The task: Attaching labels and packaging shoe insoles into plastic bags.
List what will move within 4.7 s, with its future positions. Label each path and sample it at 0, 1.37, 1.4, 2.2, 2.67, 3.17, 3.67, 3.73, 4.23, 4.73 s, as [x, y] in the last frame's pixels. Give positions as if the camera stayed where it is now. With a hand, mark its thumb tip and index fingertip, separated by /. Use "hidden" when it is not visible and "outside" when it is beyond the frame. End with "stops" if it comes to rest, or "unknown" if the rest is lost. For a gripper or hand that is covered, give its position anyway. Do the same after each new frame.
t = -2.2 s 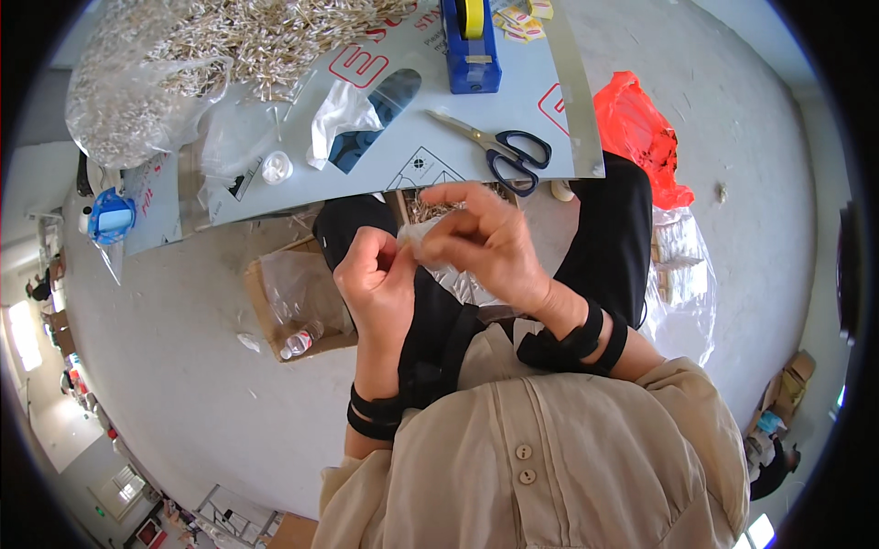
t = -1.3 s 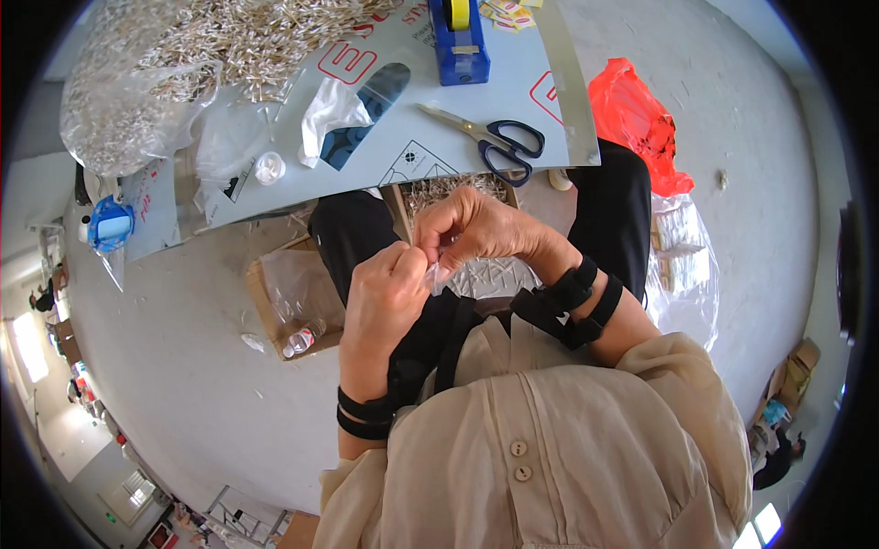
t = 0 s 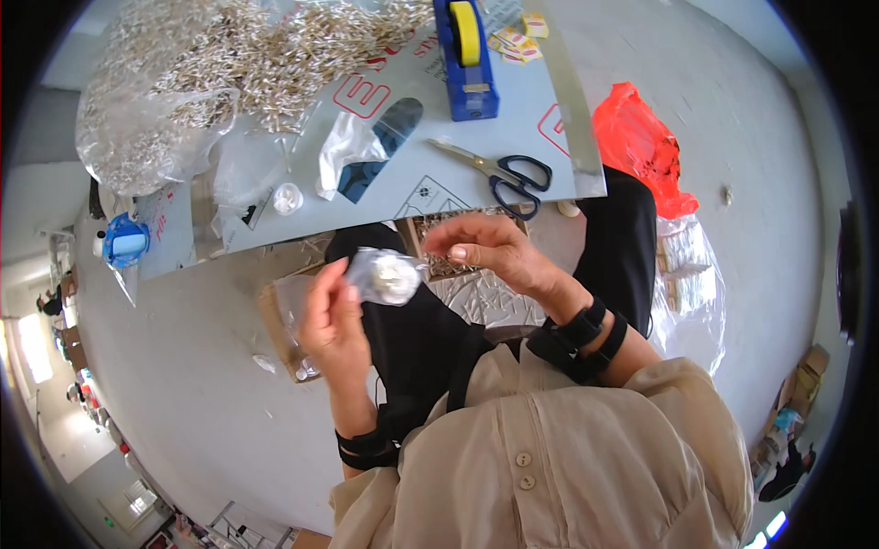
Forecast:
dark-handled scissors: [496, 173] [496, 173] [496, 173] [472, 176] [473, 201] [478, 196] [480, 192] stops
left hand: [348, 287]/[345, 282] [262, 254]/[265, 251] [280, 245]/[283, 241] [446, 181]/[442, 184] [384, 173]/[384, 148] [422, 186]/[422, 177] [386, 163]/[391, 169] [379, 163]/[382, 166] [400, 177]/[396, 168] [409, 185]/[404, 174]
right hand: [453, 251]/[435, 245] [506, 240]/[502, 248] [522, 233]/[520, 236] [493, 214]/[505, 203] [511, 225]/[514, 216] [514, 229]/[521, 197] [516, 232]/[519, 179] [516, 231]/[519, 178] [513, 229]/[519, 184] [516, 231]/[523, 186]

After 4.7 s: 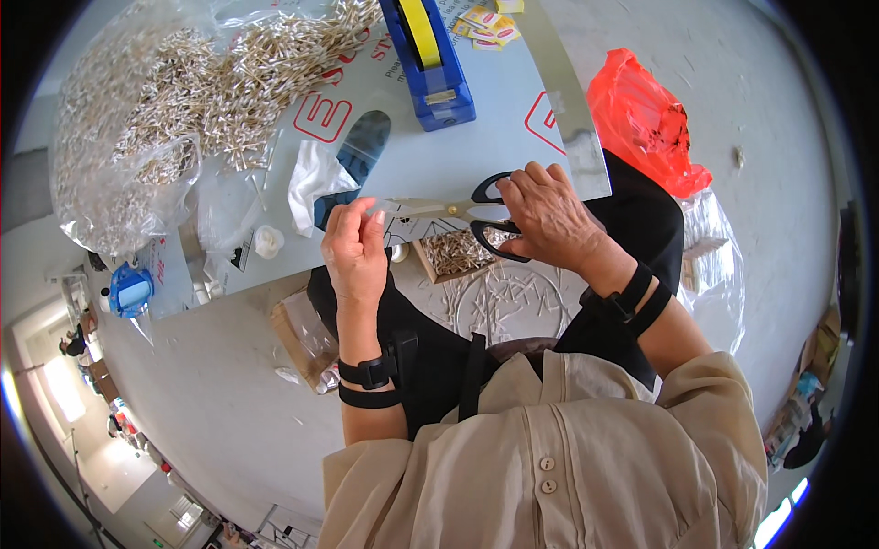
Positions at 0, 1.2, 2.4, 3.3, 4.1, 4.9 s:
dark-handled scissors: [463, 210] [469, 218] [466, 212] [452, 189] stops
left hand: [384, 215]/[375, 204] [377, 202]/[373, 208] [359, 201]/[365, 213] [304, 324]/[312, 322] [276, 347]/[287, 353] [291, 283]/[293, 282]
right hand: [509, 245]/[512, 196] [518, 250]/[514, 197] [516, 244]/[510, 183] [318, 327]/[302, 312] [290, 356]/[289, 350] [292, 309]/[291, 303]

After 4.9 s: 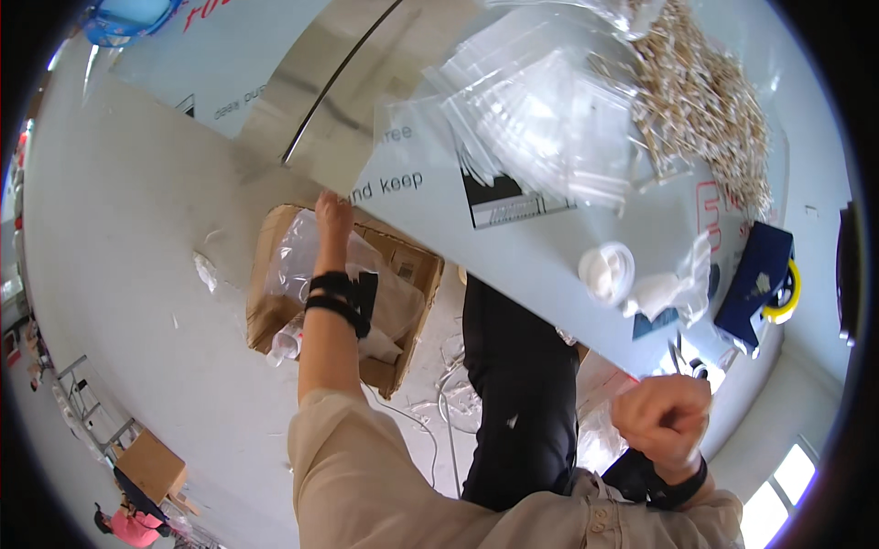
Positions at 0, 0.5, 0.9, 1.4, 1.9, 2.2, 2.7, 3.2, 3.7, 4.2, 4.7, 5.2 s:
small clear bag with white contents: hidden hidden [349, 213] [406, 434] [592, 489] [684, 502] [706, 481] [702, 469] [701, 462] [707, 459] [743, 406] [725, 168]
left hand: [341, 194]/[343, 195] [361, 210]/[360, 205] [349, 239]/[344, 224] [402, 429]/[390, 409] [531, 477]/[559, 478] [613, 488]/[647, 483] [677, 469]/[672, 472] [669, 447]/[660, 454] [672, 458]/[667, 462] [673, 457]/[683, 458] [714, 384]/[712, 383] [684, 156]/[676, 138]
right hand: [630, 439]/[639, 433] [701, 378]/[700, 379] [688, 394]/[681, 399] [563, 395]/[563, 389] [656, 467]/[655, 464] [681, 495]/[677, 492] [677, 478]/[679, 475] [680, 471]/[684, 471] [678, 451]/[687, 453] [679, 451]/[682, 449] [689, 451]/[699, 435] [666, 434]/[663, 432]

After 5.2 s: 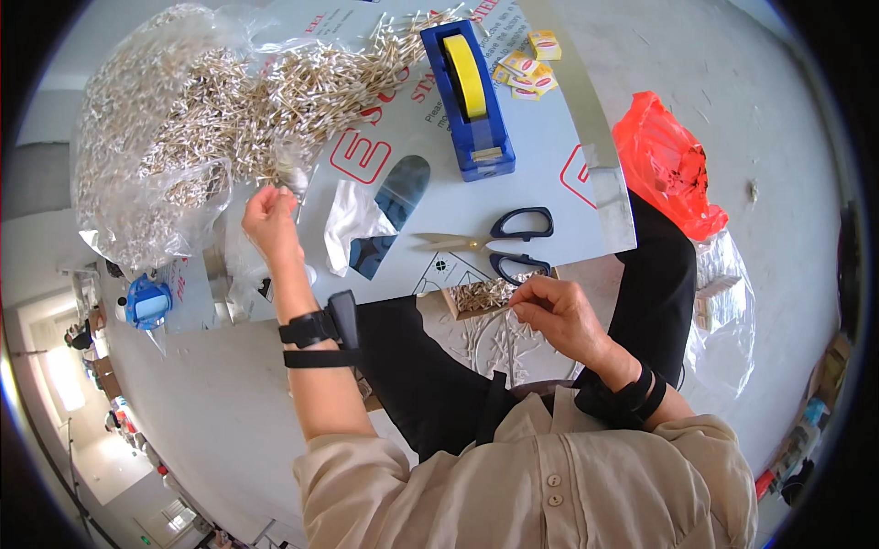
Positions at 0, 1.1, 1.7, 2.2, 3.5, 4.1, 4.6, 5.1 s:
dark-handled scissors: [485, 244] [485, 244] [485, 244] [485, 244] [485, 244] [494, 241] [405, 227] [417, 215]
blue insole in clear sleeve: [389, 215] [394, 213] [384, 222] [558, 275] [661, 255] [655, 247] [661, 248] [664, 250]
blue tape dispenser with yellow tape: [468, 100] [468, 100] [468, 100] [468, 100] [400, 93] [431, 87] stops
crumpled white tissue: [353, 221] [330, 178] stops
left hand: [285, 188]/[279, 187] [384, 212]/[366, 199] [372, 238]/[364, 239] [508, 242]/[498, 232] [409, 55]/[352, 19] [490, 258]/[496, 221] [453, 214]/[442, 175] [486, 208]/[467, 171]
right hand: [518, 310]/[518, 310] [463, 287]/[460, 280] [489, 287]/[484, 285] [593, 256]/[594, 269] [696, 241]/[687, 228] [698, 240]/[690, 225] [698, 240]/[693, 227] [705, 241]/[698, 229]

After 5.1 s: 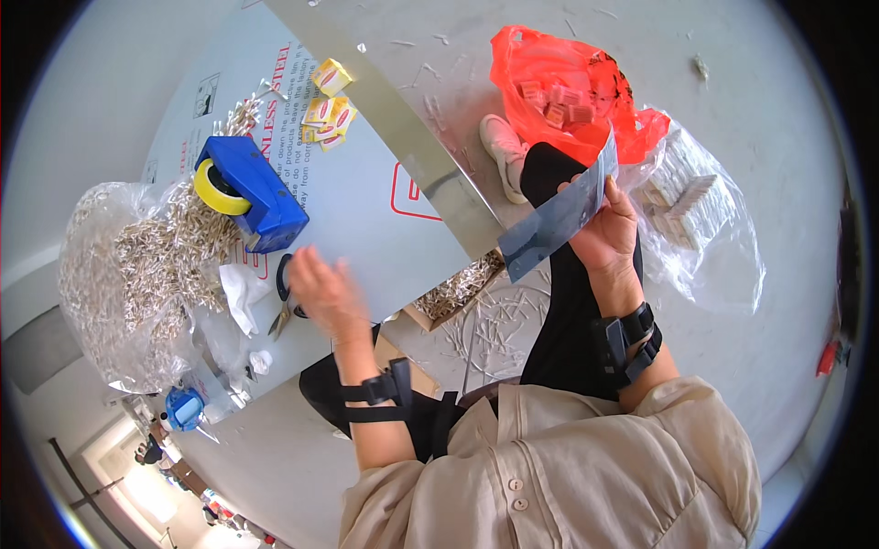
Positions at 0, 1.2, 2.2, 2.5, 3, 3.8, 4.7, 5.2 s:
blue insole in clear sleeve: [559, 215] [562, 190] [554, 163] [567, 164] [556, 156] [472, 194] [452, 191] [460, 187]
left hand: [356, 257]/[320, 239] [518, 296]/[528, 235] [527, 314]/[532, 256] [477, 278]/[445, 217] [443, 315]/[400, 287] [412, 232]/[417, 248] [397, 223]/[399, 244] [400, 216]/[403, 238]
right hand: [615, 179]/[596, 171] [606, 163]/[595, 157] [605, 151]/[596, 146] [615, 156]/[602, 146] [597, 147]/[589, 147] [508, 174]/[507, 174] [489, 193]/[491, 203] [479, 189]/[501, 207]

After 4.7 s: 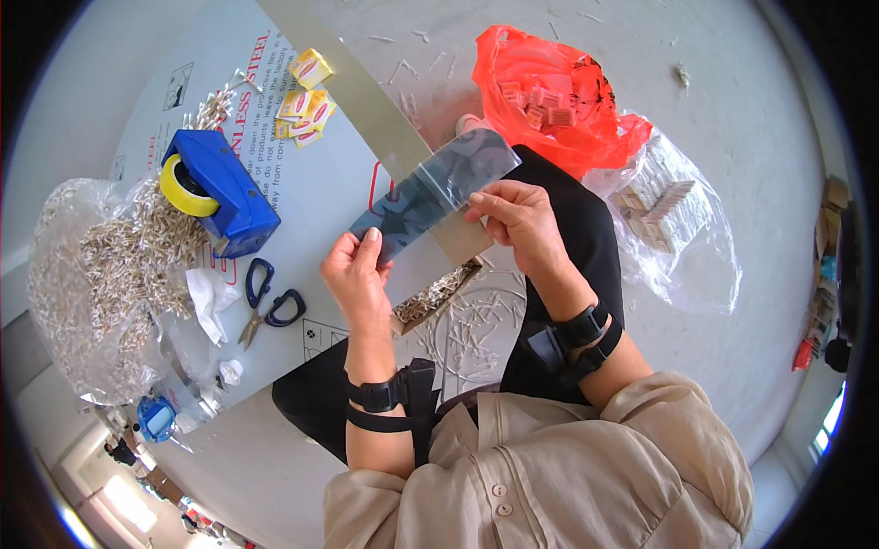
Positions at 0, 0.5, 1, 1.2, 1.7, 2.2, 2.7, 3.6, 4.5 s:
right hand: [472, 196]/[473, 207] [461, 192]/[483, 212] [471, 183]/[489, 203] [484, 172]/[491, 190] [477, 177]/[487, 194] [485, 172]/[488, 185] [476, 178]/[483, 195] [485, 167]/[488, 177] [489, 161]/[491, 175]

